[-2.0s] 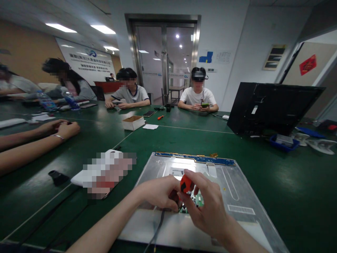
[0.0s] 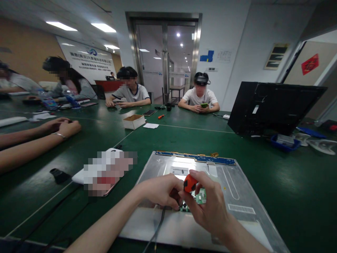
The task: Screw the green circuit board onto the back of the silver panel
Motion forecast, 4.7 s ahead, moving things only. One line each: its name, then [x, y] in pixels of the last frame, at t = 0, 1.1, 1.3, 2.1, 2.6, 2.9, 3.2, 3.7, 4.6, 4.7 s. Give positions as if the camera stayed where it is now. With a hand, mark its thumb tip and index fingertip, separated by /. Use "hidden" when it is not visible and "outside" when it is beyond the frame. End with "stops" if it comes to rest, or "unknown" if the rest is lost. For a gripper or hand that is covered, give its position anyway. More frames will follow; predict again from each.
orange and black screwdriver: [189, 186] [187, 184] [187, 184] [187, 183] [187, 183] [188, 182] [187, 184] [201, 177] [235, 162] [234, 162]
left hand: [175, 211]/[179, 205] [176, 210]/[179, 204] [176, 210]/[177, 205] [175, 209]/[176, 205] [175, 209]/[180, 202] [175, 210]/[178, 205] [174, 209]/[178, 204] [175, 211]/[179, 208] [178, 172]/[178, 171] [177, 171]/[178, 167]
right hand: [186, 192]/[187, 175] [187, 191]/[186, 173] [185, 191]/[185, 173] [185, 190]/[185, 171] [184, 191]/[185, 171] [189, 191]/[187, 169] [186, 192]/[186, 172] [198, 181]/[205, 161] [231, 156]/[235, 152] [231, 156]/[235, 152]

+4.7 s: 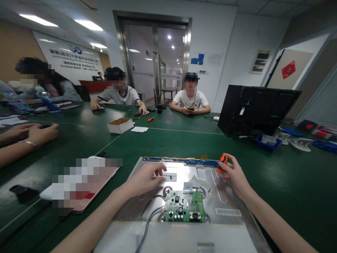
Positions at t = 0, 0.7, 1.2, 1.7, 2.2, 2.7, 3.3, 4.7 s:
orange and black screwdriver: [221, 166] [216, 171] [218, 163] [216, 161] [217, 164] [217, 163] [216, 165] [216, 166]
left hand: [163, 178]/[165, 174] [167, 176]/[168, 179] [173, 178]/[176, 181] [196, 191]/[198, 193] [195, 193]/[198, 194] [194, 193]/[196, 195] [194, 192]/[196, 196] [197, 191]/[200, 192]
right hand: [217, 161]/[222, 155] [212, 168]/[217, 159] [215, 161]/[221, 151] [212, 159]/[217, 147] [213, 162]/[219, 149] [212, 163]/[219, 149] [211, 166]/[218, 151] [211, 169]/[218, 153]

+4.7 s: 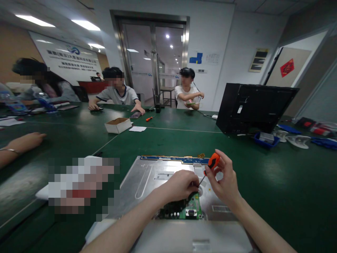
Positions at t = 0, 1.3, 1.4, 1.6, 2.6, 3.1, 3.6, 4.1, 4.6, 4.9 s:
orange and black screwdriver: [212, 164] [211, 166] [211, 166] [210, 167] [208, 169] [207, 170] [207, 168] [206, 167] [208, 168] [207, 164]
right hand: [207, 167]/[214, 151] [207, 169]/[213, 153] [207, 169]/[213, 153] [206, 170]/[212, 153] [203, 172]/[208, 154] [203, 172]/[206, 156] [205, 173]/[206, 155] [205, 174]/[206, 155] [205, 173]/[208, 157] [206, 172]/[209, 152]

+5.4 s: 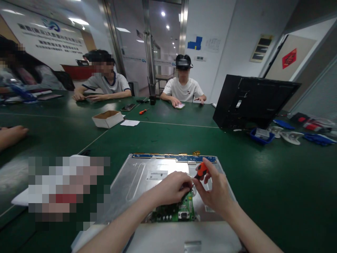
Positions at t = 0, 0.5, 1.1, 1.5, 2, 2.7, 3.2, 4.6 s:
orange and black screwdriver: [201, 172] [201, 176] [200, 175] [202, 173] [199, 177] [199, 176] [198, 180] [200, 172]
right hand: [198, 177]/[204, 159] [197, 178]/[203, 162] [201, 181]/[203, 164] [200, 178]/[206, 161] [198, 180]/[200, 164] [197, 182]/[202, 164] [198, 186]/[199, 168] [200, 178]/[204, 159]

